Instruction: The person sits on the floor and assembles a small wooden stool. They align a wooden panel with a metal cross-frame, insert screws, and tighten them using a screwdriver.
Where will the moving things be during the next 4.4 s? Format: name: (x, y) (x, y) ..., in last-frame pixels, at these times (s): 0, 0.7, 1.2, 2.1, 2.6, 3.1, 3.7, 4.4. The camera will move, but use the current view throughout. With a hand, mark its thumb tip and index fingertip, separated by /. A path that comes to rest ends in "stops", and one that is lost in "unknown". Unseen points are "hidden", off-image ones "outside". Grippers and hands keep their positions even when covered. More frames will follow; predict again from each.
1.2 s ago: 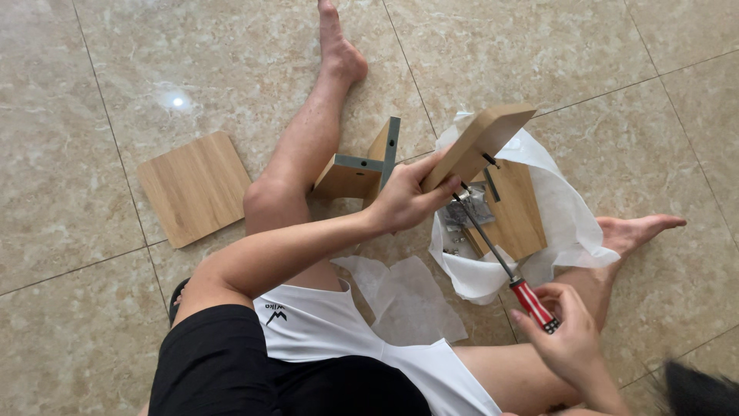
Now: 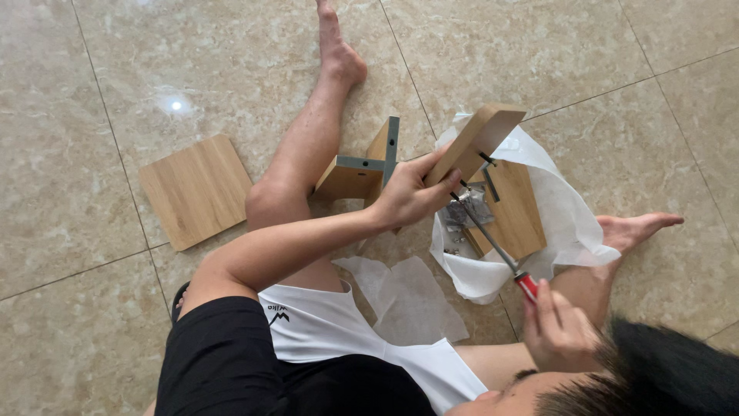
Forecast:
red-handled screwdriver: (517, 272) (510, 268) (519, 271) (506, 251) (496, 223) (503, 243) (503, 242) (493, 225)
left hand: (459, 179)/(463, 142) (465, 180)/(469, 141) (466, 188)/(472, 146) (464, 194)/(471, 149) (461, 184)/(463, 143) (464, 188)/(469, 144) (467, 184)/(471, 140) (465, 177)/(467, 136)
right hand: (527, 299)/(538, 281) (520, 301)/(535, 284) (545, 285)/(523, 291) (540, 290)/(522, 297) (535, 301)/(545, 281) (535, 291)/(532, 280) (544, 278)/(524, 286) (526, 283)/(534, 264)

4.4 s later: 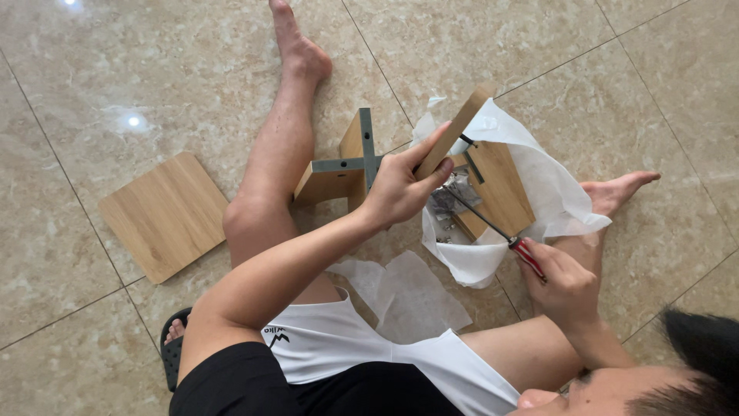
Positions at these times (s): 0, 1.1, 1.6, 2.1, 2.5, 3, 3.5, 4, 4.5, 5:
wooden panel with black bolts: (453, 132) (450, 123) (443, 150) (467, 184) (484, 208) (490, 191) (494, 218) (502, 249) (427, 272) (405, 260)
red-handled screwdriver: (509, 239) (506, 243) (458, 282) (452, 292) stops
left hand: (452, 165)/(449, 122) (443, 154)/(441, 121) (401, 124)/(418, 128) (419, 140)/(434, 147) (452, 176)/(466, 179) (454, 172)/(467, 173) (460, 180)/(471, 184) (477, 236)/(464, 206) (406, 292)/(415, 275) (387, 290)/(394, 276)
right hand: (521, 260)/(528, 240) (529, 257)/(517, 246) (461, 282)/(466, 279) (532, 258)/(537, 254) (494, 243)/(498, 235) (498, 228)/(501, 221) (542, 258)/(538, 235) (545, 291)/(546, 266) (473, 263)/(462, 263) (432, 232)/(431, 225)

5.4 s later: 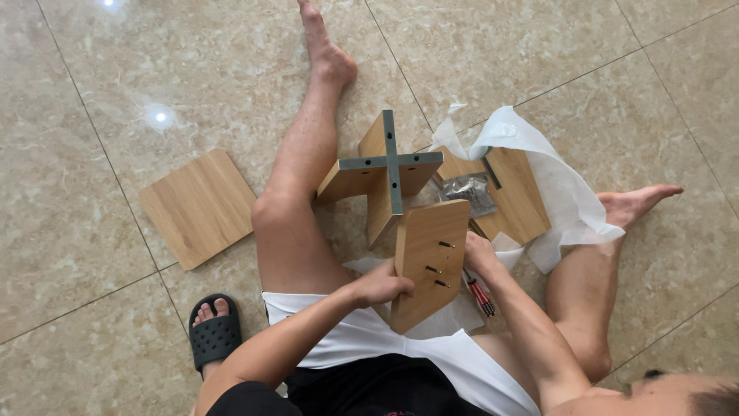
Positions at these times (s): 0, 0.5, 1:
wooden panel with black bolts: (431, 265) (460, 273) (471, 272)
black connecting bolt: hidden (539, 261) (511, 270)
left hand: (413, 290)/(420, 272) (424, 292)/(434, 272) (430, 304)/(442, 284)
right hand: (448, 248)/(448, 235) (539, 261)/(542, 253) (511, 275)/(514, 267)

